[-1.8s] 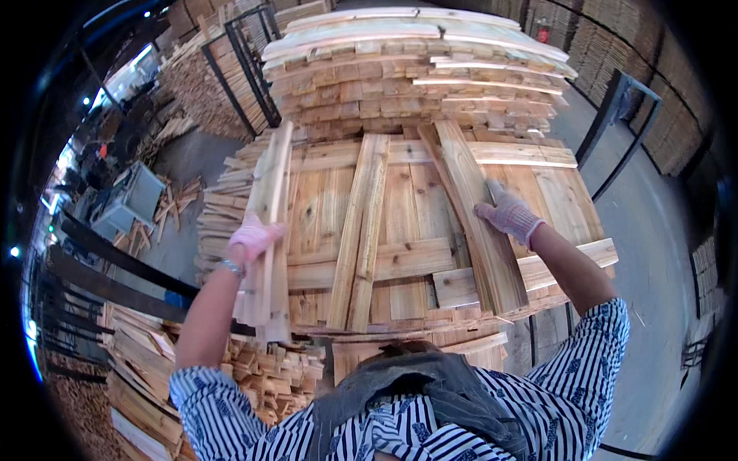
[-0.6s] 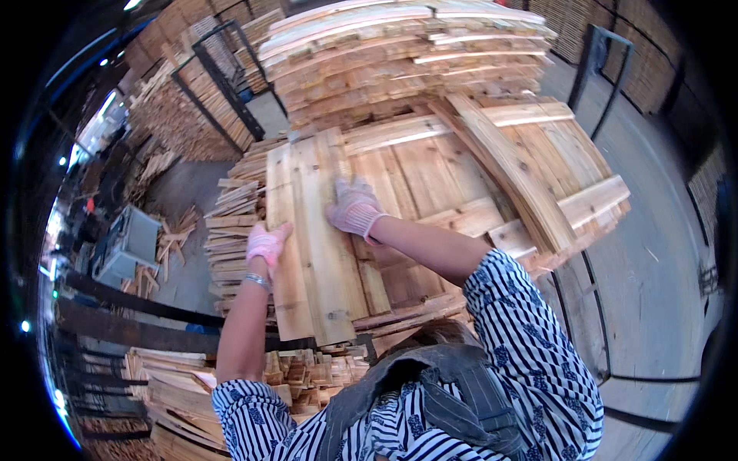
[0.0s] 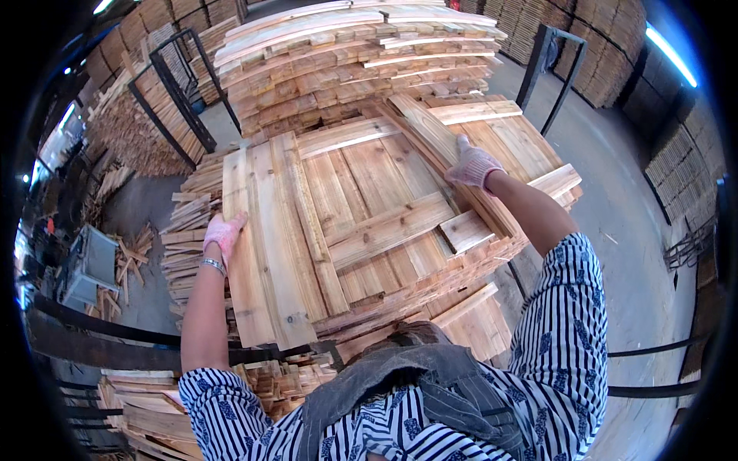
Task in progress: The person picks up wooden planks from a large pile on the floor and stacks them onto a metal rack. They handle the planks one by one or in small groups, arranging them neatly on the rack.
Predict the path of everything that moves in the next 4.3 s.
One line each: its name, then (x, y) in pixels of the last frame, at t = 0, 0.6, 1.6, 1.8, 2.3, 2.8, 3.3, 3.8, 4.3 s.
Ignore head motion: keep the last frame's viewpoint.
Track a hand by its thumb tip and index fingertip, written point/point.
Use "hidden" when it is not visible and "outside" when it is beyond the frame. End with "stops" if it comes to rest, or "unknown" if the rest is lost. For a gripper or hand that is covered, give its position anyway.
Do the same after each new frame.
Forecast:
bunch of brownish planks: (459, 164) (343, 214) (350, 215) stops
tan wooden plank: (441, 167) (441, 167) (411, 174) (395, 190) hidden hidden hidden hidden hidden
left hand: (246, 213)/(238, 216) (246, 211)/(237, 214) (244, 213)/(231, 215) (241, 219)/(233, 219) (272, 236)/(249, 223) outside unknown
right hand: (450, 177)/(464, 143) (329, 212)/(334, 183) (393, 179)/(405, 166) (374, 194)/(387, 185) (281, 266)/(240, 249) outside outside unknown

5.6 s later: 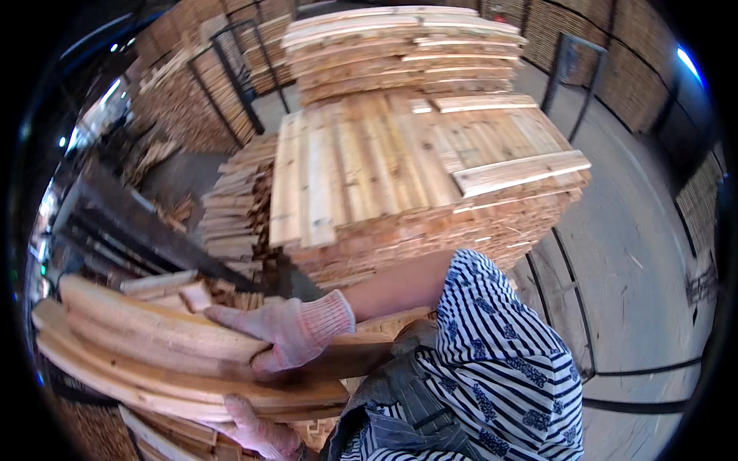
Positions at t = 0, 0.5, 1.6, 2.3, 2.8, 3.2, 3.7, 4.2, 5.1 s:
bundle of mixed planks: (208, 357) (429, 140) hidden hidden hidden hidden hidden hidden hidden
light brown plank: hidden hidden (383, 118) (342, 155) (343, 153) (349, 154) (349, 157) (401, 123) (373, 151)
yellowish plank: hidden hidden (492, 127) (404, 139) (404, 139) (404, 139) (404, 139) (404, 139) hidden
pair of pale tan planks: hidden hidden (522, 121) (522, 121) (522, 121) (514, 121) (480, 122) stops
left hand: (231, 376)/(206, 374) (416, 145)/(387, 126) (401, 131)/(373, 109) (347, 144)/(320, 137) (354, 144)/(325, 136) (363, 149)/(330, 136) (363, 150)/(331, 135) (403, 98)/(395, 98) (387, 129)/(364, 114)
right hand: (258, 369)/(217, 302) (448, 151)/(450, 120) (475, 128)/(483, 113) (423, 128)/(433, 116) (443, 116)/(449, 103) (504, 123)/(505, 106) (468, 126)/(471, 120) (433, 115)/(428, 110) (495, 127)/(492, 114)

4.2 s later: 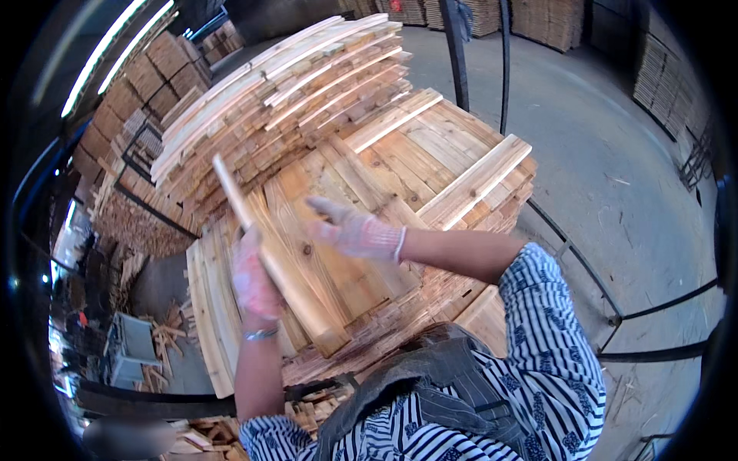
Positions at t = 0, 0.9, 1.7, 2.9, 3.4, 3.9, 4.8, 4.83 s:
light brown plank: (274, 256) (272, 288) hidden hidden hidden hidden hidden hidden
bundle of golden knotty planks: hidden hidden hidden hidden hidden outside (174, 460) (164, 447)
bunch of wide pale planks: hidden hidden outside outside hidden outside (123, 433) (110, 417)
left hand: (256, 230)/(260, 220) (273, 258)/(247, 244) outside outside outside outside outside/(188, 439) (206, 457)/(182, 420)
right hand: (305, 230)/(308, 211) (412, 174)/(405, 155) outside outside outside outside outside/(185, 369) (238, 457)/(188, 349)

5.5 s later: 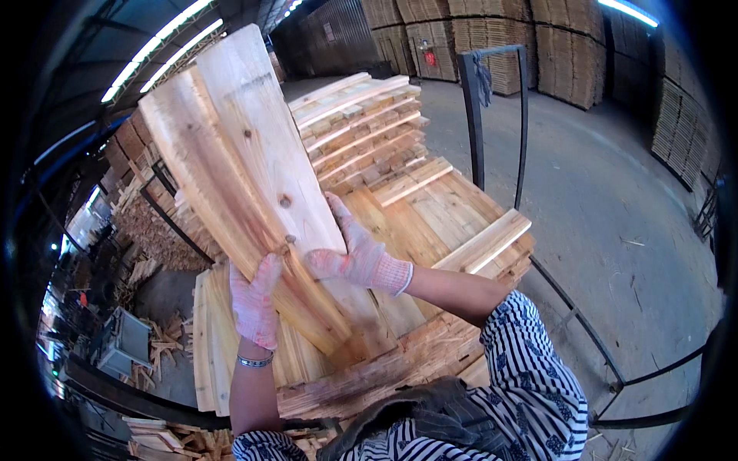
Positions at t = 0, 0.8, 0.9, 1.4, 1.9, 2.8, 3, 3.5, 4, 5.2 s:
bundle of golden knotty planks: (240, 219) (326, 300) (329, 297) (323, 298) (322, 298) (323, 297) (330, 283) (450, 207) (446, 233) (474, 209)
bunch of wide pale planks: (294, 196) (437, 228) (441, 227) (454, 204) (434, 215) (388, 256) stops
left hand: (268, 259)/(254, 236) (296, 274)/(309, 269) (297, 273)/(309, 268) (293, 274)/(305, 270) (292, 275)/(306, 270) (286, 277)/(305, 271) (301, 265)/(318, 257) (323, 278)/(304, 261) (325, 282)/(308, 266) (316, 286)/(302, 269)
right hand: (311, 257)/(325, 194) (431, 242)/(432, 207) (432, 239)/(439, 204) (453, 217)/(457, 182) (444, 227)/(441, 203) (354, 282)/(360, 244) (317, 278)/(336, 256) (439, 191)/(437, 203) (431, 219)/(444, 210) (460, 205)/(468, 185)

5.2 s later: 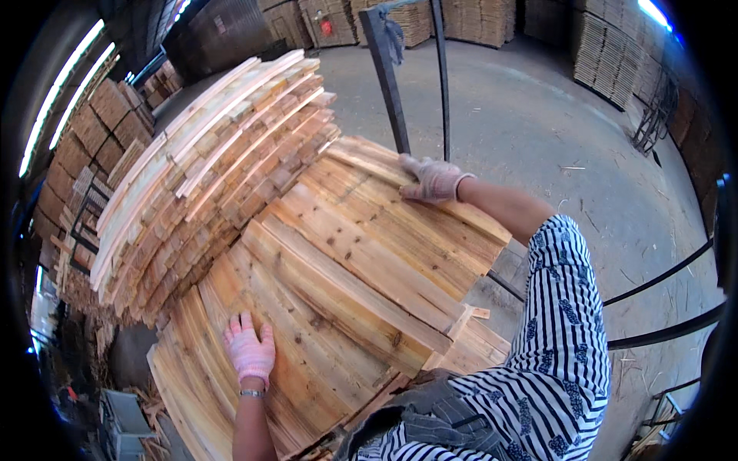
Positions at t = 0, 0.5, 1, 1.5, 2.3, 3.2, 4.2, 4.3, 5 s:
bundle of golden knotty planks: (421, 190) (415, 195) (412, 178) stops
narrow wooden plank: hidden (361, 276) (375, 277) (359, 258) (339, 291) (449, 315) (424, 321) (419, 308) (498, 290)
yellowish plank: hidden (239, 433) (225, 414) (216, 426) (261, 392) (232, 432) outside outside (274, 460)
left hand: (266, 327)/(244, 313) (226, 363)/(207, 349) (210, 388)/(186, 382) (204, 390)/(183, 379) (237, 346)/(207, 329) (171, 390)/(185, 371) outside outside outside/(249, 448)
right hand: (404, 190)/(407, 162) (376, 210)/(375, 180) (336, 293)/(335, 263) (366, 248)/(361, 232) (304, 290)/(306, 263) (470, 298)/(485, 281) (438, 296)/(454, 276) (432, 291)/(446, 270) (516, 282)/(535, 240)

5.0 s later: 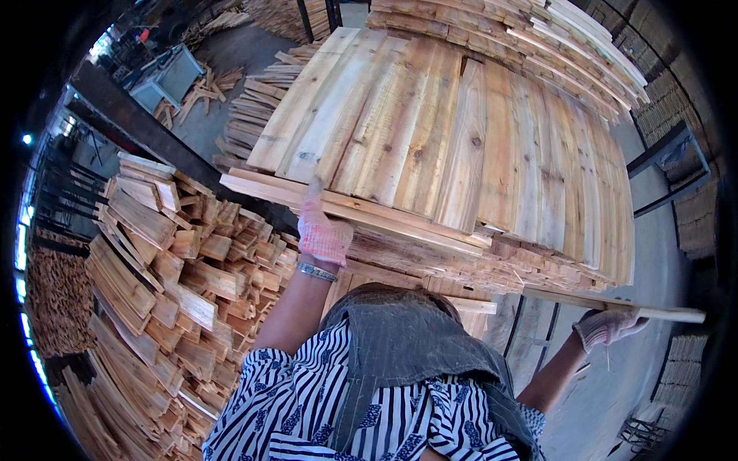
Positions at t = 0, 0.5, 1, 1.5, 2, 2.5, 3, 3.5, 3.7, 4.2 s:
narrow wooden plank: (613, 307) (634, 227) (594, 207) (583, 194) (590, 160) (574, 128) (576, 121) (573, 110) hidden hidden
yellowish plank: (352, 207) (337, 230) (477, 133) (434, 62) (413, 59) (432, 65) (424, 50) stops
yellowish plank: (420, 188) (420, 188) (420, 188) (420, 188) (420, 188) (420, 188) (420, 188) (402, 154) (413, 118) (276, 233)
tan wooden plank: hidden hidden hidden hidden hidden hidden hidden hidden (115, 415) (104, 373)
left hand: (320, 180)/(328, 174) (308, 216)/(290, 184) (437, 165)/(445, 101) (442, 97)/(451, 58) (431, 77)/(430, 52) (419, 75)/(423, 49) (454, 117)/(448, 82) (415, 267)/(403, 236) (263, 329)/(229, 321) (139, 368)/(133, 380)
right hand: (639, 309)/(647, 311) (628, 230)/(643, 213) (590, 234)/(592, 214) (588, 242)/(594, 220) (604, 196)/(602, 181) (562, 128)/(553, 113) (567, 133)/(553, 107) (443, 178)/(416, 128) (440, 157)/(416, 114) (306, 308)/(287, 252)

